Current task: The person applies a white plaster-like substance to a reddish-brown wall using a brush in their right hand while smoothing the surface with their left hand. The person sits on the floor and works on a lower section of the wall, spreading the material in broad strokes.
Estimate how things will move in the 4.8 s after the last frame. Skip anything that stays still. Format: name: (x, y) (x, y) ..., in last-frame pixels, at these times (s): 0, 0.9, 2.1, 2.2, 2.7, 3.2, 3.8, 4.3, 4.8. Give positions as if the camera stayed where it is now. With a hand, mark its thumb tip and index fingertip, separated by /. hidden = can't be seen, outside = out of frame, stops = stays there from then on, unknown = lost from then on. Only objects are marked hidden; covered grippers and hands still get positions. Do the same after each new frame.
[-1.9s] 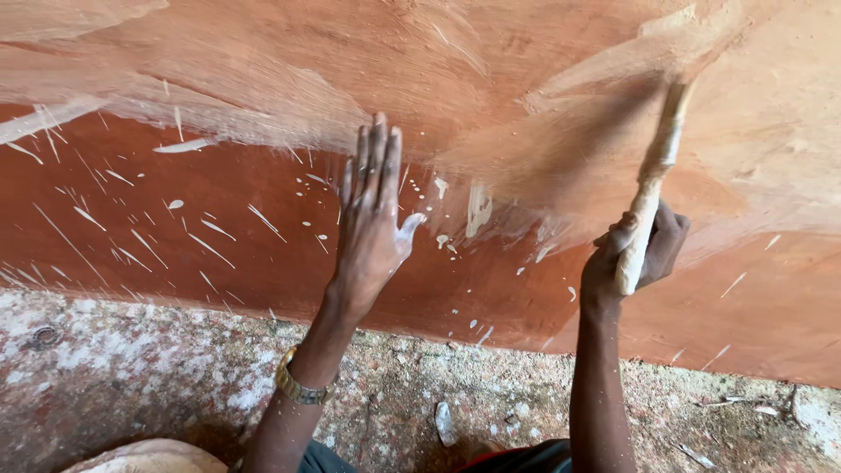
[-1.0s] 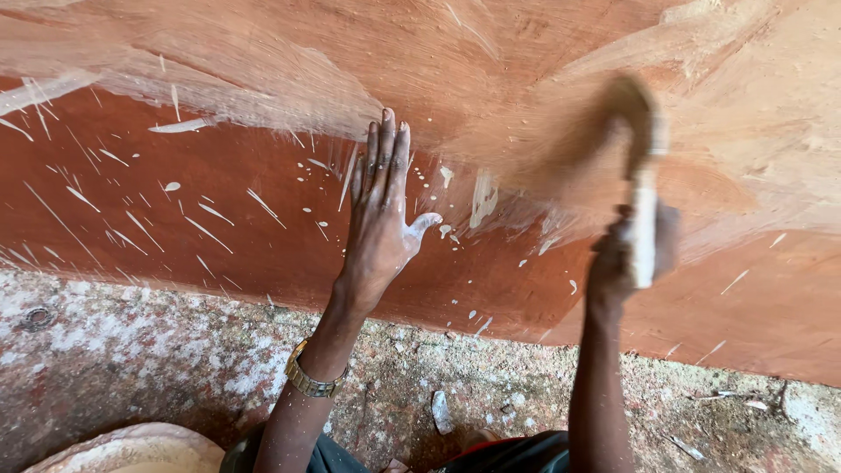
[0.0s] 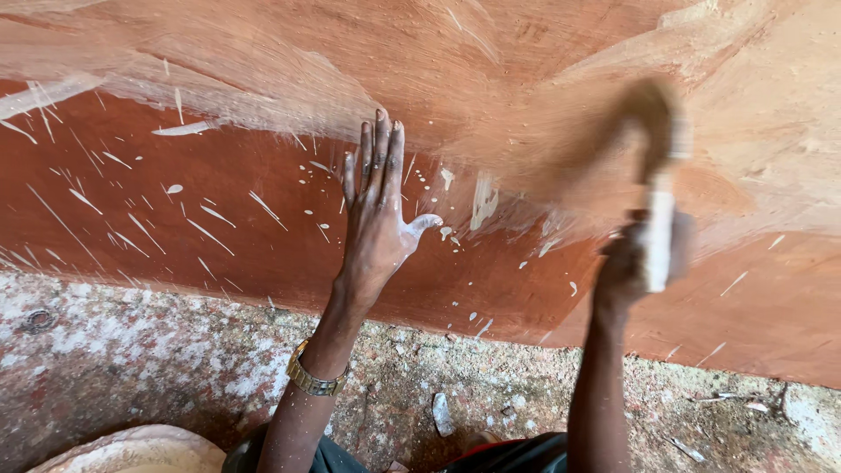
wide paintbrush with white handle: (661, 177) (649, 181) (776, 189) (765, 191) (494, 180) (711, 236) (578, 218) (651, 228) (617, 243)
left hand: (443, 226)/(394, 125) (446, 227)/(395, 126) (450, 223)/(399, 129) (459, 227)/(408, 129) (449, 232)/(397, 134) (459, 237)/(416, 138) (477, 251)/(449, 165) (473, 234)/(450, 150) (453, 245)/(425, 173)
right hand: (657, 232)/(644, 209) (647, 224)/(648, 209) (751, 216)/(739, 214) (741, 221)/(752, 210) (489, 214)/(507, 195) (682, 264)/(695, 249) (577, 250)/(577, 237) (636, 267)/(639, 251) (618, 281)/(610, 259)

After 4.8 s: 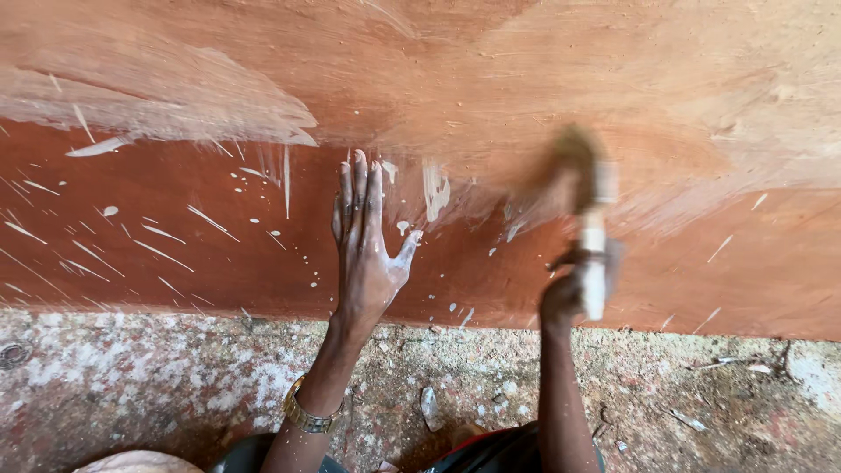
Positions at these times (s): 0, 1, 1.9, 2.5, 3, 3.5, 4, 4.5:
wide paintbrush with white handle: (593, 217) (632, 197) (570, 207) (480, 217) (668, 232) (479, 197) (647, 210) (519, 211)
left hand: (418, 237)/(373, 165) (445, 255)/(411, 178) (450, 246)/(408, 154) (457, 248)/(416, 156) (460, 244)/(414, 153) (452, 229)/(394, 141) (456, 239)/(429, 154) (450, 236)/(418, 155)
right hand: (595, 258)/(588, 234) (612, 238)/(619, 225) (573, 250)/(572, 229) (478, 251)/(491, 229) (645, 265)/(656, 246) (476, 234)/(497, 202) (629, 248)/(629, 231) (509, 251)/(523, 231)

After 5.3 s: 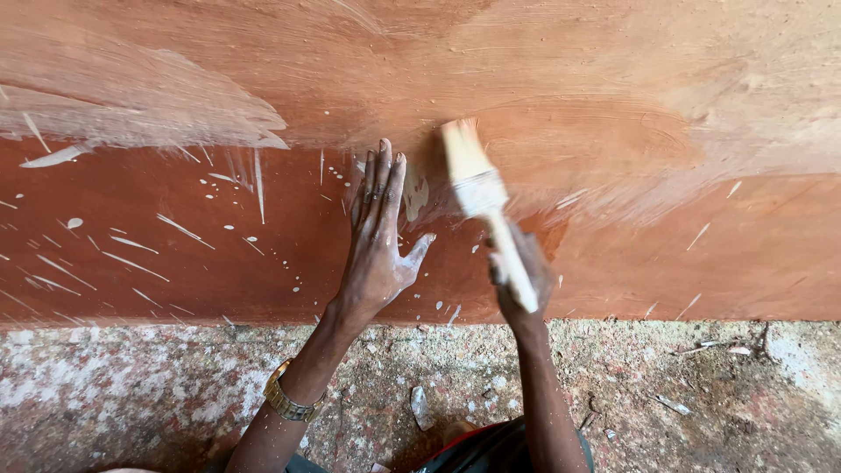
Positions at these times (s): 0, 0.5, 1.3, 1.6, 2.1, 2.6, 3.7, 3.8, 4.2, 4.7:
wide paintbrush with white handle: (490, 213) (663, 208) (667, 220) (558, 189) (583, 183) (560, 181) (523, 160) (474, 179) (669, 135) (546, 141)
left hand: (433, 240)/(397, 157) (436, 246)/(410, 162) (431, 245)/(399, 162) (429, 242)/(392, 161) (399, 223)/(358, 151) (409, 225)/(365, 151) (400, 218)/(330, 125) (398, 219)/(331, 124) (408, 223)/(349, 126) (397, 221)/(336, 120)
right hand: (503, 249)/(513, 225) (641, 252)/(627, 233) (646, 254)/(625, 241) (539, 235)/(532, 219) (566, 218)/(580, 200) (543, 218)/(535, 205) (509, 186)/(515, 173) (469, 208)/(484, 178) (650, 164)/(685, 132) (543, 186)/(554, 162)

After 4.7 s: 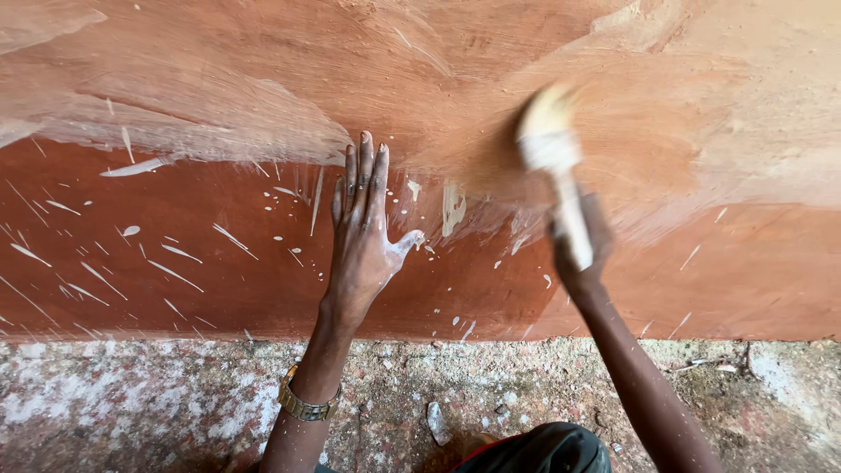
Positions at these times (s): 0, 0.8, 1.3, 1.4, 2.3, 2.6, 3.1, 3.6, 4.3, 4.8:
wide paintbrush with white handle: (559, 172) (676, 183) (589, 185) (583, 187) (652, 178) (475, 148) (487, 132) (705, 156) (504, 208) (642, 203)
left hand: (424, 239)/(381, 147) (428, 240)/(383, 145) (434, 245)/(388, 150) (436, 244)/(391, 150) (424, 235)/(382, 147) (423, 227)/(368, 148) (413, 237)/(373, 154) (441, 203)/(428, 126) (399, 167)/(419, 74) (432, 213)/(410, 148)
right hand: (556, 210)/(564, 190) (697, 217)/(659, 217) (583, 197)/(609, 181) (570, 197)/(591, 178) (631, 186)/(656, 168) (468, 169)/(481, 140) (476, 167)/(492, 135) (689, 168)/(713, 147) (501, 213)/(505, 186) (610, 213)/(632, 194)

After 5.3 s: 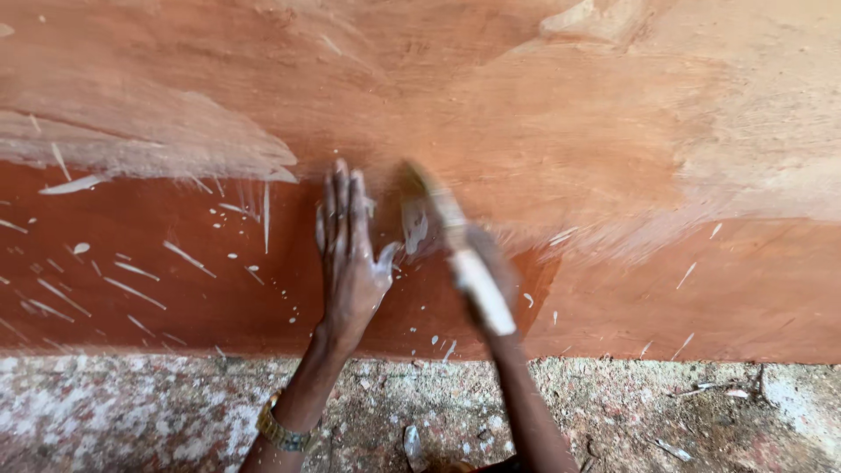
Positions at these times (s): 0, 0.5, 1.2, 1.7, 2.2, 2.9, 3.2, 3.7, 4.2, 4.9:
wide paintbrush with white handle: (459, 244) (611, 263) (585, 256) (443, 254) (484, 253) (431, 279) (471, 264) (585, 252) (498, 260) (465, 257)
left hand: (398, 247)/(353, 175) (412, 279)/(375, 199) (401, 281)/(365, 206) (374, 271)/(362, 202) (360, 265)/(349, 199) (356, 267)/(351, 201) (371, 271)/(367, 207) (392, 273)/(379, 209) (390, 274)/(374, 212) (390, 269)/(371, 210)
right hand: (461, 260)/(469, 235) (602, 287)/(623, 261) (567, 274)/(586, 257) (429, 274)/(448, 251) (483, 261)/(490, 245) (420, 298)/(439, 269) (464, 271)/(475, 249) (574, 266)/(591, 251) (481, 271)/(502, 253) (454, 280)/(473, 256)

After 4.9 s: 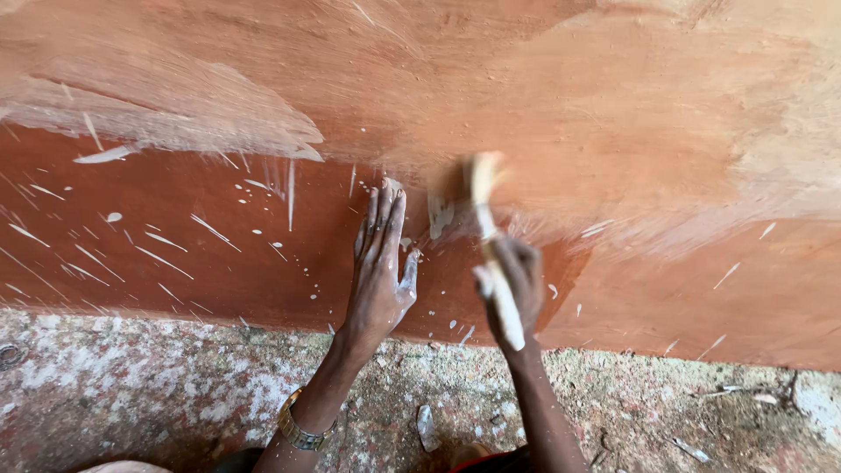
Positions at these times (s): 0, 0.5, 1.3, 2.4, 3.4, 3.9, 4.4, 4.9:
wide paintbrush with white handle: (490, 243) (639, 270) (585, 257) (676, 276) (694, 281) (473, 267) (687, 272) (459, 250)
left hand: (413, 251)/(397, 190) (423, 264)/(413, 203) (426, 267)/(413, 204) (427, 265)/(412, 202) (427, 266)/(413, 203) (422, 266)/(405, 200) (432, 273)/(422, 210) (406, 233)/(402, 173)
right hand: (478, 266)/(499, 243) (625, 286)/(654, 271) (568, 265)/(589, 252) (638, 273)/(669, 267) (683, 294)/(723, 282) (463, 283)/(482, 258) (659, 290)/(704, 272) (451, 257)/(473, 233)

